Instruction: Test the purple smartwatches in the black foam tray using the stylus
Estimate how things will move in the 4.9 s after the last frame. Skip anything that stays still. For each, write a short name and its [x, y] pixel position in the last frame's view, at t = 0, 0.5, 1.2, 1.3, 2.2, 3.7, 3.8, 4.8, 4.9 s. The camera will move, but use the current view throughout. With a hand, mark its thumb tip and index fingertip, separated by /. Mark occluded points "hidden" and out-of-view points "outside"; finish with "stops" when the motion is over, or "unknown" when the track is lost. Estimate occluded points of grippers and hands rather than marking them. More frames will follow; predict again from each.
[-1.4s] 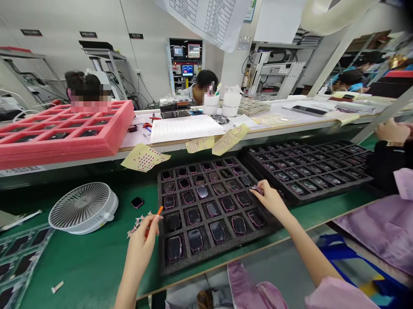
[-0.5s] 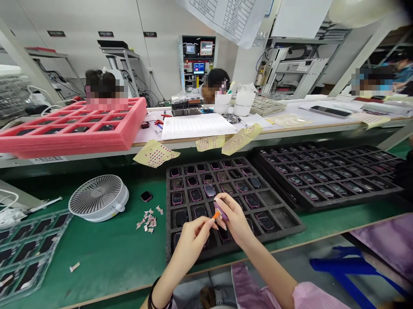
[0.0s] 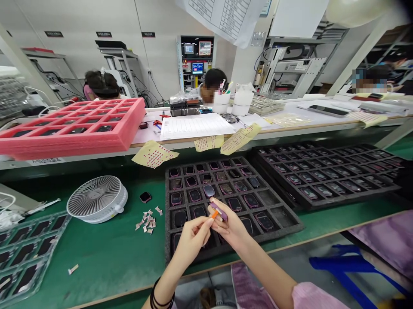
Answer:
orange stylus: [213, 215] [180, 211] [147, 219] [154, 217] [217, 216] [141, 227] [142, 229] stops
purple smartwatch: [219, 211] [233, 199] [266, 196] [264, 195] [253, 184] stops
purple smartwatch: [251, 200] [251, 200] [251, 200] [252, 200] [224, 212] [241, 188] stops
left hand: [212, 218]/[215, 231] [187, 213]/[184, 227] [153, 215]/[151, 216] [161, 215]/[159, 214] [215, 217]/[217, 230] [146, 227]/[146, 229] [146, 227]/[147, 229] stops
right hand: [213, 200]/[216, 208] [234, 194]/[233, 190] [252, 195]/[256, 197] [247, 196]/[254, 199] [219, 200]/[220, 203] [247, 200]/[246, 198] [241, 204]/[239, 197] [179, 231]/[178, 224] [179, 231]/[177, 224]

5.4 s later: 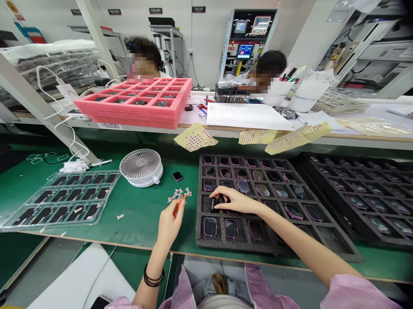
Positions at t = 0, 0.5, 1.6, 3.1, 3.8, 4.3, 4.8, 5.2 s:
orange stylus: [180, 203] [188, 207] [234, 209] [216, 196] [208, 196] [198, 197] [194, 194] [189, 190]
purple smartwatch: [217, 203] [220, 195] [240, 203] [265, 192] [210, 198] [208, 201] stops
left hand: [183, 203]/[185, 206] [193, 206]/[194, 209] [233, 210]/[235, 223] [217, 198]/[218, 208] [211, 200]/[211, 207] [200, 201]/[202, 207] [196, 199]/[196, 203] [191, 193]/[191, 198]
right hand: [214, 208]/[210, 198] [224, 194]/[223, 188] [237, 192]/[236, 196] [264, 187]/[263, 186] [211, 205]/[207, 196] [270, 188]/[263, 176] [295, 184]/[290, 172] [288, 197]/[284, 181]

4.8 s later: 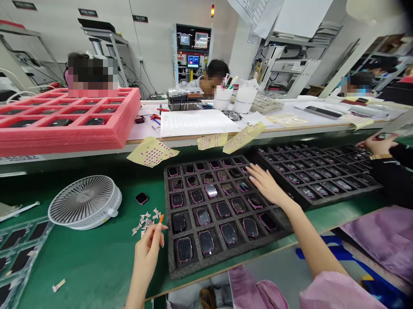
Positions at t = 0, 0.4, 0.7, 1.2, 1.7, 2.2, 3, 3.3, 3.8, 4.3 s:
orange stylus: [160, 221] [154, 218] [150, 218] [154, 219] [155, 218] stops
left hand: [161, 228]/[165, 231] [155, 221]/[160, 225] [153, 222]/[157, 225] [155, 224]/[159, 227] [158, 222]/[160, 226] stops
right hand: [252, 180]/[246, 170] [249, 193]/[244, 179] [219, 195]/[212, 179] [224, 225]/[215, 206] [243, 235]/[235, 224] [254, 227]/[248, 222] [230, 221]/[224, 218] [228, 217]/[226, 221] [271, 204]/[268, 204] [295, 227]/[289, 232]

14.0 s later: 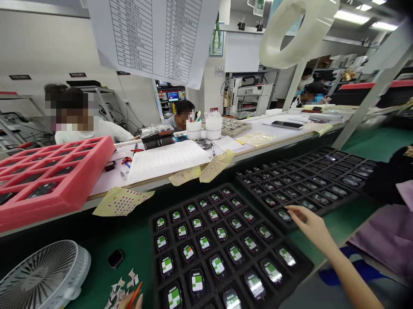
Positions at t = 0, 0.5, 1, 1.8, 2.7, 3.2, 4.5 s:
orange stylus: hidden hidden [153, 286] [152, 282] [203, 278] [197, 261] [197, 256]
right hand: [288, 211]/[285, 210] [277, 217]/[285, 223] [291, 227]/[298, 236] [278, 252]/[269, 237] [187, 275]/[186, 283] [198, 246]/[186, 251] [211, 188]/[205, 186]

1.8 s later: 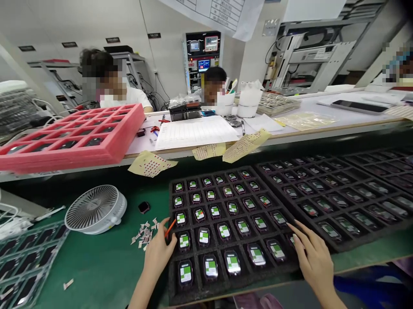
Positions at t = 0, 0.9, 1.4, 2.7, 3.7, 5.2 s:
orange stylus: [170, 228] [213, 237] [208, 224] stops
left hand: [172, 231]/[169, 219] [210, 235]/[216, 229] [181, 196]/[185, 196] [221, 161]/[222, 162] [222, 162]/[224, 162] [224, 163]/[227, 162]
right hand: [293, 238]/[286, 224] [199, 231]/[198, 237] [210, 213]/[199, 215] [232, 165]/[226, 163] [227, 163]/[221, 160] [228, 163]/[222, 160]

